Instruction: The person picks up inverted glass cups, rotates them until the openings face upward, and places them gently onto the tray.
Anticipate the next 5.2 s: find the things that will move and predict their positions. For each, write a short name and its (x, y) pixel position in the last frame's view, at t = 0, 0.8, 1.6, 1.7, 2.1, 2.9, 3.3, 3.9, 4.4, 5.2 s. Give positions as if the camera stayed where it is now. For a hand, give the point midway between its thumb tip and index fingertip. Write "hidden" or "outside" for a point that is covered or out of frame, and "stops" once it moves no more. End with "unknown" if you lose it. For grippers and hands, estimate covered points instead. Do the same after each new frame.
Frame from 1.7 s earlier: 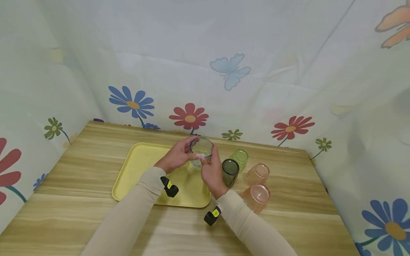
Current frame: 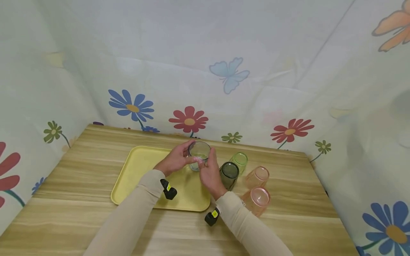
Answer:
wide pink-orange glass cup: (256, 201) (256, 201) (256, 201) (256, 201) (256, 201) hidden hidden (251, 204) stops
left hand: (194, 148) (187, 151) (173, 161) (169, 163) (155, 170) (138, 178) (129, 181) (120, 182) stops
right hand: (203, 151) (197, 152) (198, 162) (200, 163) (207, 170) (227, 177) (238, 183) (247, 192) stops

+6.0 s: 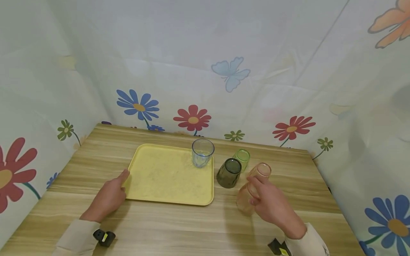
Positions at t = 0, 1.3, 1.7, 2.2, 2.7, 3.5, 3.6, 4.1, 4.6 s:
wide pink-orange glass cup: (247, 198) (237, 195) (232, 195) (226, 195) (220, 191) (212, 186) (211, 186) (207, 186) (202, 182)
right hand: (244, 186) (235, 184) (231, 183) (226, 184) (221, 182) (211, 175) (211, 175) (205, 175) (199, 172)

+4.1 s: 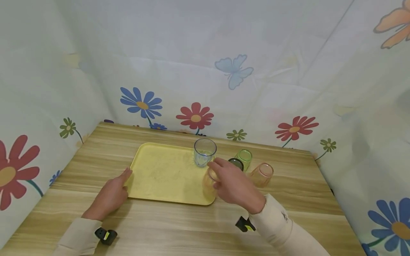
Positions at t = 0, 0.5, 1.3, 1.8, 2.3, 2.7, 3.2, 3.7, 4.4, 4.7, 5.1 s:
wide pink-orange glass cup: (210, 183) (205, 180) (196, 174) (192, 172) (189, 170) (187, 168) (184, 165) (182, 161) (181, 156) stops
right hand: (207, 173) (202, 170) (192, 166) (188, 165) (185, 164) (184, 163) (181, 159) (180, 155) (178, 151) stops

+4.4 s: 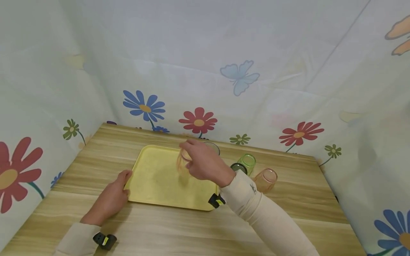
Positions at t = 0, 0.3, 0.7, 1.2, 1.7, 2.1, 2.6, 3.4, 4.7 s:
wide pink-orange glass cup: (183, 160) (183, 159) (182, 158) (181, 157) (181, 156) (180, 155) (180, 152) (178, 151) (176, 151)
right hand: (181, 155) (180, 153) (179, 152) (178, 151) (177, 150) (177, 149) (177, 147) (174, 145) (172, 144)

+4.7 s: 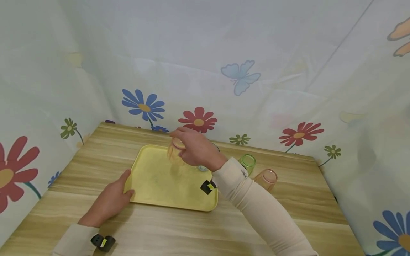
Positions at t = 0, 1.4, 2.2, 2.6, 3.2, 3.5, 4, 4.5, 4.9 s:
wide pink-orange glass cup: (176, 151) (171, 146) (165, 146) (175, 138) (179, 136) (180, 136) (180, 140) (179, 143) (180, 144)
left hand: (130, 178) (165, 147) (168, 143) (166, 134) (171, 133) (171, 132) (171, 134) (171, 137) (173, 138)
right hand: (172, 144) (176, 138) (167, 148) (172, 138) (180, 132) (181, 132) (181, 135) (181, 137) (180, 138)

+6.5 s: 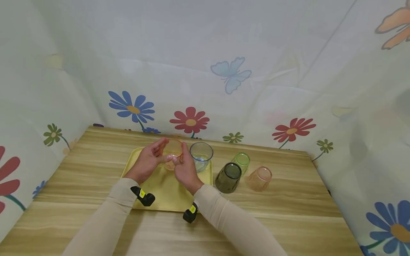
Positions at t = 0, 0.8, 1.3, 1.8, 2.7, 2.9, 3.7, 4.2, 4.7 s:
left hand: (166, 146) (167, 147) (168, 147) (168, 147) (168, 150) (168, 154) (153, 171) (141, 181) (130, 186)
right hand: (175, 147) (172, 148) (173, 148) (175, 151) (173, 158) (172, 161) (183, 167) unknown

